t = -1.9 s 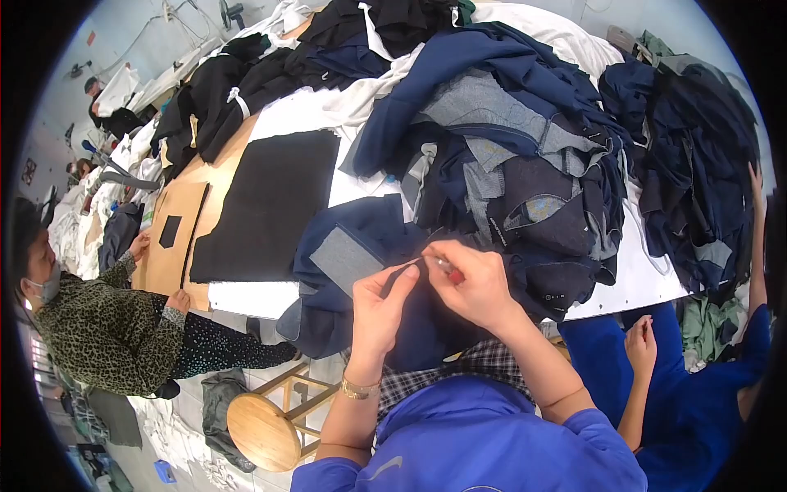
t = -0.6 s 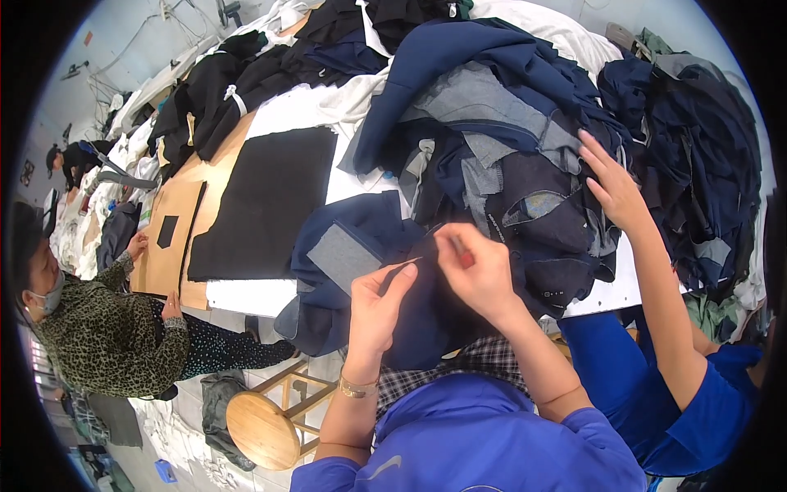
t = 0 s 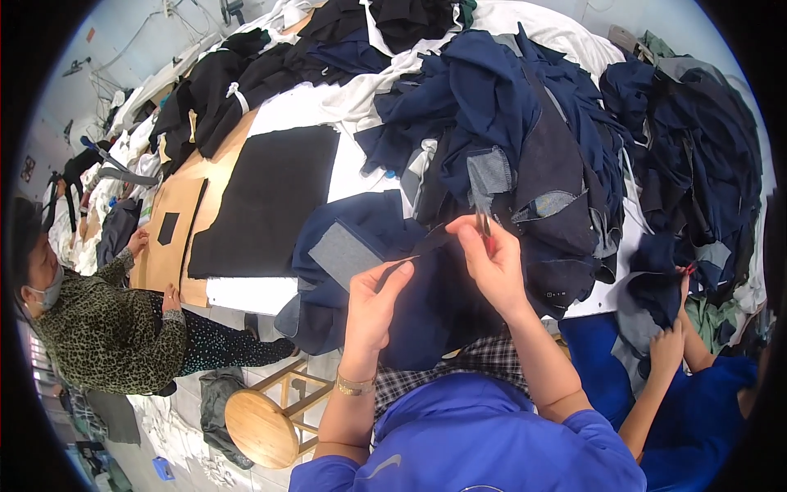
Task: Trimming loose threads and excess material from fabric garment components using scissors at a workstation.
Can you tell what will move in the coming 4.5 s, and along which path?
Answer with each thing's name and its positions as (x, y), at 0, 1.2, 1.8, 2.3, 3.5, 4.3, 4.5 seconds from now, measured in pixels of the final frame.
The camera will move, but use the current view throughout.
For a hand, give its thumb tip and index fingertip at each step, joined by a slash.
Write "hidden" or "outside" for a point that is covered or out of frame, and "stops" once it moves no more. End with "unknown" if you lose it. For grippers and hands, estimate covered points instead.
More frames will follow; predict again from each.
red-handled thread snips: (484, 230) (485, 217) (459, 269) (481, 236) (474, 241) (427, 257) (390, 304)
navy garment with gray patch: (387, 282) (389, 284) (390, 281) (389, 281) (390, 283) (375, 282) (362, 291)
left hand: (409, 268)/(419, 261) (410, 269)/(420, 263) (416, 268)/(422, 254) (416, 269)/(426, 258) (408, 268)/(422, 258) (391, 294)/(386, 281) (349, 303)/(375, 295)
right hand: (466, 225)/(461, 234) (472, 217)/(457, 221) (438, 260)/(437, 249) (452, 243)/(454, 244) (442, 247)/(439, 236) (412, 265)/(415, 255) (378, 312)/(367, 295)

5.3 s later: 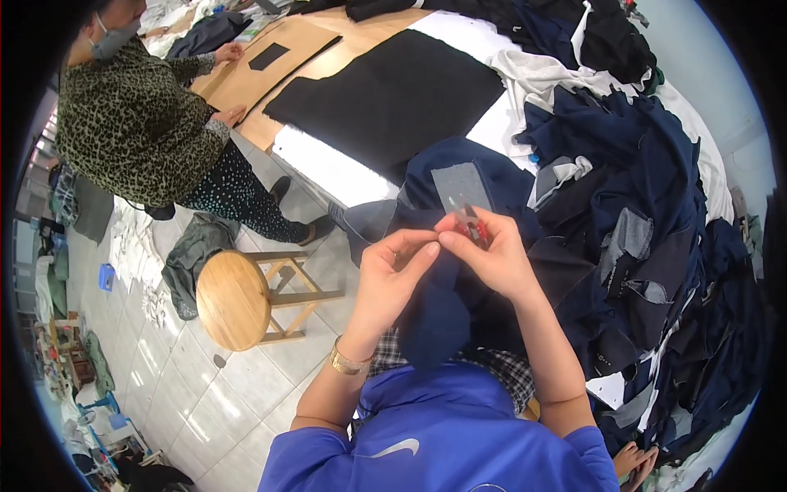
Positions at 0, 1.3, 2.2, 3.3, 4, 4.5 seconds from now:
red-handled thread snips: (470, 224) (459, 249) (474, 243) (460, 269) stops
left hand: (434, 248)/(438, 239) (413, 254)/(427, 252) (429, 273)/(437, 257) (423, 264)/(442, 263) stops
right hand: (442, 235)/(441, 231) (459, 258)/(444, 232) (470, 249)/(456, 227) (453, 278)/(471, 270) (453, 275)/(472, 264) (456, 273)/(475, 262)

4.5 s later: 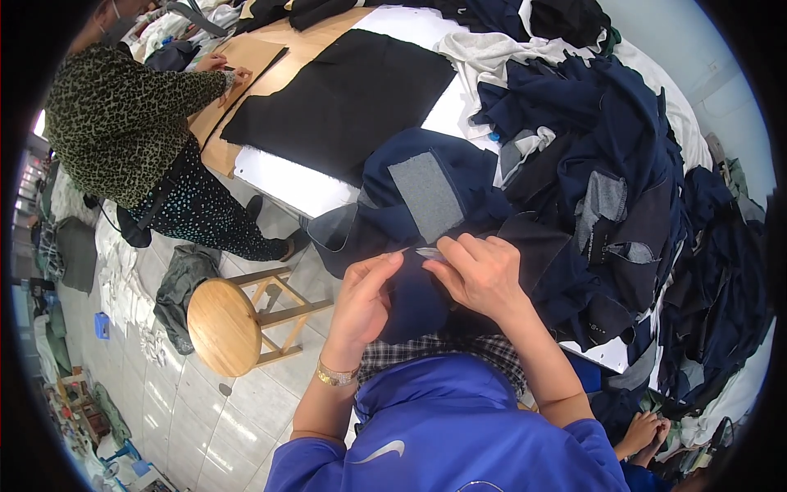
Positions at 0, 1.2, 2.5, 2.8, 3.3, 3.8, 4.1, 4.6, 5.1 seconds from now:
red-handled thread snips: (433, 255) (457, 253) (469, 240) (481, 236) (446, 255) stops
left hand: (395, 258)/(413, 256) (407, 262)/(421, 257) (413, 269)/(425, 257) (408, 267)/(422, 254) (398, 259)/(413, 251) (397, 259)/(414, 250) (400, 255)/(417, 250) (414, 262)/(423, 254) (413, 261)/(424, 253)
right hand: (428, 265)/(444, 251) (425, 258)/(429, 243) (439, 258)/(442, 257) (450, 245)/(449, 247) (447, 263)/(429, 235) (440, 269)/(423, 236) (439, 265)/(425, 234) (445, 256)/(427, 225) (450, 258)/(432, 225)

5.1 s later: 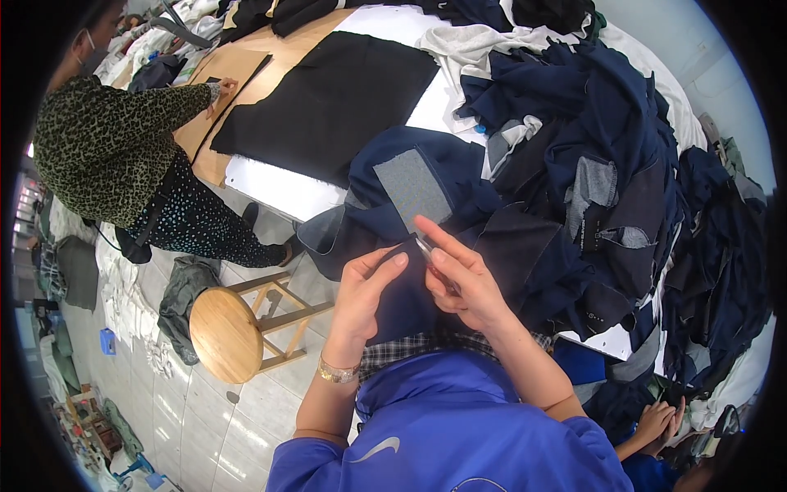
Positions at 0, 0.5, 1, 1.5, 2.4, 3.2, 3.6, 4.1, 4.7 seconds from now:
red-handled thread snips: (429, 252) (429, 258) (443, 247) (443, 248) (449, 259) (457, 242) (443, 262) (460, 241) (450, 249)
left hand: (401, 259)/(413, 251) (408, 264)/(415, 250) (409, 262)/(408, 243) (416, 269)/(416, 241) (415, 265)/(414, 242) (411, 265)/(418, 248) (416, 270)/(419, 246) (411, 267)/(421, 250) (404, 256)/(412, 246)
right hand: (438, 254)/(418, 222) (436, 250)/(416, 223) (425, 252)/(427, 245) (427, 250)/(431, 242) (427, 253)/(433, 243) (431, 253)/(434, 251) (428, 254)/(434, 245) (432, 253)/(438, 253) (440, 257)/(452, 242)

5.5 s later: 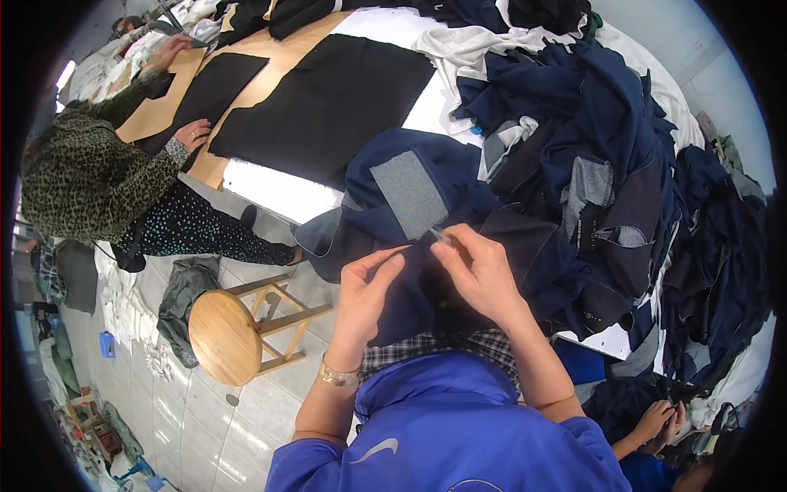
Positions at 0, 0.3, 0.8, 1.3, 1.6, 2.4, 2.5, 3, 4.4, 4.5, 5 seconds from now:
red-handled thread snips: (445, 240) (439, 246) (432, 248) (431, 247) (449, 232) (445, 258) (449, 252) (455, 238) (436, 250) stops
left hand: (400, 259)/(411, 250) (393, 258)/(407, 251) (396, 260)/(408, 250) (398, 259)/(412, 251) (396, 257)/(410, 250) (416, 270)/(417, 243) (416, 271)/(416, 244) (409, 265)/(417, 245) (394, 261)/(412, 252) stops
right hand: (436, 249)/(448, 246) (429, 256)/(443, 241) (429, 261)/(439, 240) (430, 262)/(438, 238) (439, 246)/(451, 235) (428, 254)/(431, 242) (429, 251)/(433, 241) (430, 250)/(432, 248) (433, 263)/(455, 252) stops

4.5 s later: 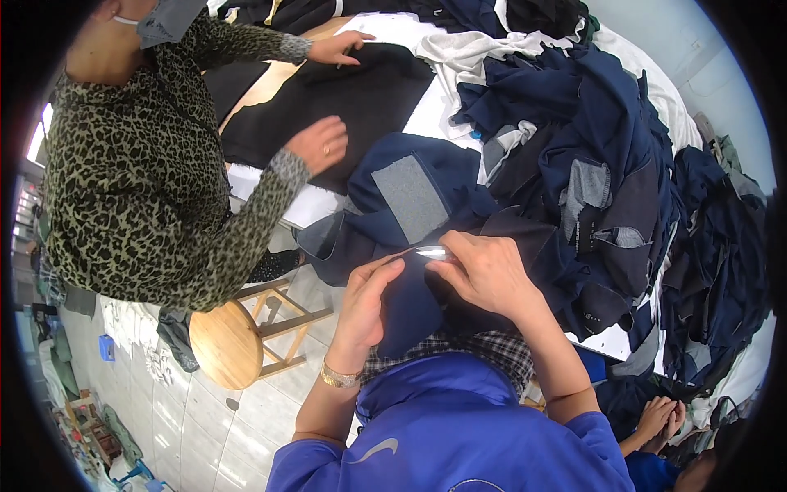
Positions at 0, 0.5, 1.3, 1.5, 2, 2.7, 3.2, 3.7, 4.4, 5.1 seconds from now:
red-handled thread snips: (435, 253) (434, 254) (438, 259) (440, 258) (450, 248) (442, 269) (450, 275) (470, 269) (471, 275) (461, 282)
navy garment with gray patch: (414, 242) (413, 242) (424, 231) (425, 232) (425, 232) (427, 234) stops
left hand: (397, 264)/(415, 255) (398, 265)/(414, 253) (402, 261)/(409, 241) (409, 264)/(411, 243) (408, 261)/(411, 241) (400, 250)/(421, 253) (422, 252)/(431, 260) (419, 254)/(427, 256) (434, 263)/(431, 263) (442, 268)/(439, 268)
right hand: (432, 266)/(457, 257) (430, 266)/(454, 256) (431, 260)/(434, 240) (430, 259)/(434, 241) (430, 250)/(434, 248) (437, 269)/(439, 255) (439, 272)/(440, 265) (450, 269)/(454, 262) (453, 270)/(455, 265) (458, 279)/(463, 265)

